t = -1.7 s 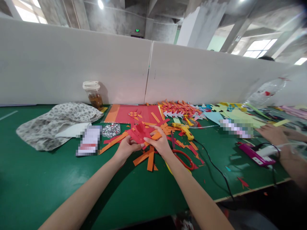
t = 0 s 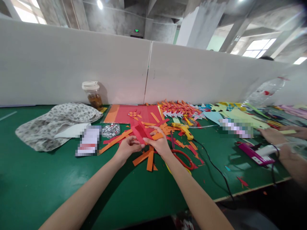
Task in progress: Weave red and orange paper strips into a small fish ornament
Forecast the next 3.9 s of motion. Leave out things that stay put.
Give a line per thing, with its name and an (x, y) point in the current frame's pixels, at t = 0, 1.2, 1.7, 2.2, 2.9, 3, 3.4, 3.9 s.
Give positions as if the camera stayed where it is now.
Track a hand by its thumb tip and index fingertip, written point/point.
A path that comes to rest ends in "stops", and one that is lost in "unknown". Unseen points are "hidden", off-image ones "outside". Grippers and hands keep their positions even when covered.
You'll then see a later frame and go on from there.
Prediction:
bunch of red paper strips: (141, 134) (135, 135) (134, 136) stops
folded orange paper strip: (156, 136) (149, 132) (148, 133) (148, 134) stops
left hand: (145, 145)/(141, 140) (145, 141)/(142, 139) (144, 140)/(142, 137) (140, 137)/(138, 136) (144, 143)/(141, 140) (144, 144)/(141, 140) (144, 143)/(141, 140) (141, 138)/(139, 140)
right hand: (144, 139)/(149, 128) (146, 135)/(151, 130) (144, 137)/(149, 131) (145, 136)/(145, 136) (144, 139)/(145, 134) (144, 138)/(145, 134) (144, 139)/(146, 131) (144, 140)/(146, 131)

